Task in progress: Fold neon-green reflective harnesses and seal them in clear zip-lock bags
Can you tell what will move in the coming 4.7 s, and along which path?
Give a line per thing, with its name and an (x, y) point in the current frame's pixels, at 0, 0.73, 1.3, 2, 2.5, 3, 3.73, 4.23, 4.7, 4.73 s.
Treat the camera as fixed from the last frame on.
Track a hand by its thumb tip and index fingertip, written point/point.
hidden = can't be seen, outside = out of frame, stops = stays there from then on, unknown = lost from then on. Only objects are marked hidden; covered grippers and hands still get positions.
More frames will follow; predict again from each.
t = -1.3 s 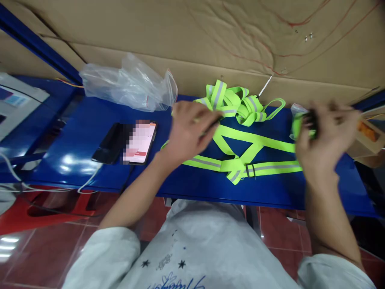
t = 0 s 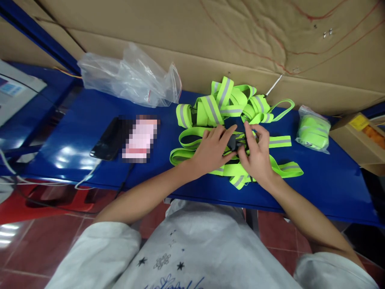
neon-green reflective harness: (236, 157) (236, 158) (236, 160) (229, 165) (234, 163) (235, 161) (236, 163) stops
left hand: (235, 152)/(234, 128) (231, 149)/(242, 130) (234, 157)/(242, 125) (225, 166)/(225, 153) (223, 173)/(235, 135) (233, 141)/(228, 115) (244, 159)/(251, 145) (244, 153)/(250, 141) (244, 159)/(242, 150) (245, 159)/(242, 150)
right hand: (242, 146)/(246, 121) (237, 153)/(240, 130) (234, 162)/(239, 130) (245, 169)/(246, 157) (256, 145)/(246, 156) (245, 148)/(234, 148) (262, 134)/(246, 140) (260, 137)/(237, 136) unknown

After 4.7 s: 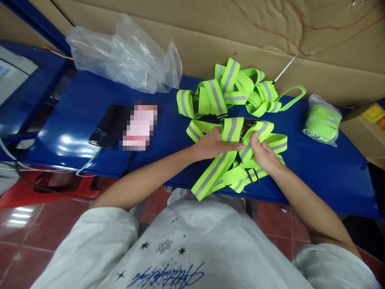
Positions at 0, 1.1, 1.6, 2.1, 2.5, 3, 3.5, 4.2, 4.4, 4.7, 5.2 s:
neon-green reflective harness: (236, 155) (256, 140) (245, 148) (245, 148) (243, 152) (254, 153) (237, 154) (253, 154) (249, 155) (242, 157) (246, 156)
left hand: (248, 148)/(245, 140) (268, 163)/(267, 147) (258, 158)/(256, 148) (261, 161)/(263, 159) (252, 170)/(254, 171) (259, 185)/(273, 194) (259, 180)/(258, 188) (249, 176)/(244, 183) (244, 177)/(249, 182) (253, 169)/(258, 182) (249, 173)/(254, 180)

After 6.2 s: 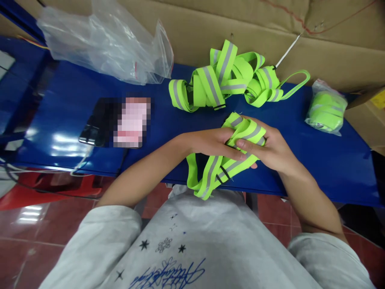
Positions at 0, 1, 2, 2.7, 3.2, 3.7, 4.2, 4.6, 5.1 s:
neon-green reflective harness: (235, 153) (248, 146) (232, 153) (256, 142) (265, 130) (253, 138) (245, 134) (250, 131) (242, 132)
left hand: (251, 162)/(252, 161) (248, 172)/(245, 168) (243, 163)/(237, 160) (252, 151)/(268, 156) (244, 168)/(241, 160) (246, 151)/(249, 145) (242, 113)/(242, 120) (262, 141)/(262, 118) (257, 140)/(247, 116)
right hand: (235, 142)/(234, 120) (258, 120)/(252, 110) (229, 152)/(233, 113) (261, 125)/(268, 92) (270, 119)/(264, 118) (256, 123)/(244, 123) (246, 140)/(248, 118) (270, 134)/(261, 106) (263, 126)/(250, 109)

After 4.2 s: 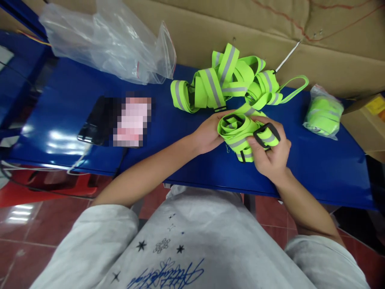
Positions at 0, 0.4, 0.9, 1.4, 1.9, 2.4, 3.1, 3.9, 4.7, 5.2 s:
neon-green reflective harness: (245, 136) (250, 133) (242, 135) (241, 131) (241, 128) (247, 130) (273, 113) (249, 143) (256, 147) (245, 152)
clear zip-lock bag: hidden hidden hidden hidden hidden hidden (163, 40) (201, 135) (207, 132) (204, 135)
left hand: (243, 116)/(242, 123) (262, 143)/(261, 121) (257, 143)/(247, 118) (255, 137)/(256, 117) (251, 124)/(255, 110) (256, 123)/(259, 109) (171, 60)/(173, 23) (227, 161)/(219, 110) (231, 158)/(252, 117) (227, 165)/(241, 129)
right hand: (246, 142)/(248, 121) (270, 137)/(262, 109) (263, 129)/(251, 112) (250, 131)/(257, 96) (234, 139)/(248, 110) (241, 130)/(249, 119) (272, 113)/(281, 101) (250, 139)/(239, 125) (248, 144)/(247, 141) (236, 139)/(243, 147)

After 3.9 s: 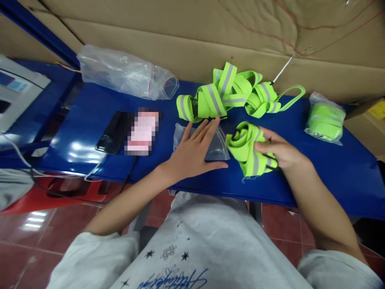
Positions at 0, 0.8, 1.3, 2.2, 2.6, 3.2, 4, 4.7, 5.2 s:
neon-green reflective harness: (250, 149) (257, 154) (247, 158) (243, 148) (242, 144) (243, 140) (240, 148) (231, 149) (223, 152)
left hand: (229, 167)/(220, 120) (234, 165)/(252, 125) (230, 171)/(243, 136) (232, 161)/(240, 131) (232, 162)/(239, 128) (235, 157)/(240, 121) (232, 163)/(242, 130) (230, 168)/(240, 125) (223, 170)/(235, 122)
right hand: (250, 146)/(240, 133) (249, 150)/(248, 148) (237, 146)/(246, 153) (243, 169)/(237, 134) (238, 146)/(242, 129) (242, 136)/(247, 119) (238, 154)/(233, 139) (234, 159)/(230, 147) (227, 168)/(218, 147)

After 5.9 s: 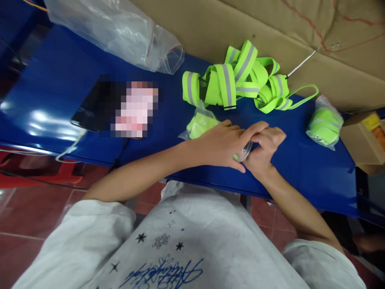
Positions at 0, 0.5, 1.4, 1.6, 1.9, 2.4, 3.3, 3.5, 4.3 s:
neon-green reflective harness: (208, 130) (217, 129) (215, 128) (210, 129) (218, 138) (228, 145) (221, 153) (227, 151) (233, 145)
clear zip-lock bag: (214, 135) (222, 131) (222, 133) (219, 134) (222, 138) (231, 140) (222, 147) (228, 146) (235, 140)
left hand: (240, 167)/(261, 126) (253, 161)/(270, 112) (247, 171)/(275, 147) (243, 165)/(266, 133) (250, 164)/(265, 116) (258, 107)/(246, 129) (255, 138)/(247, 135) (252, 123)/(249, 127) (249, 118)/(243, 125)
right hand: (240, 140)/(246, 142) (236, 151)/(242, 128) (232, 144)/(237, 140) unknown

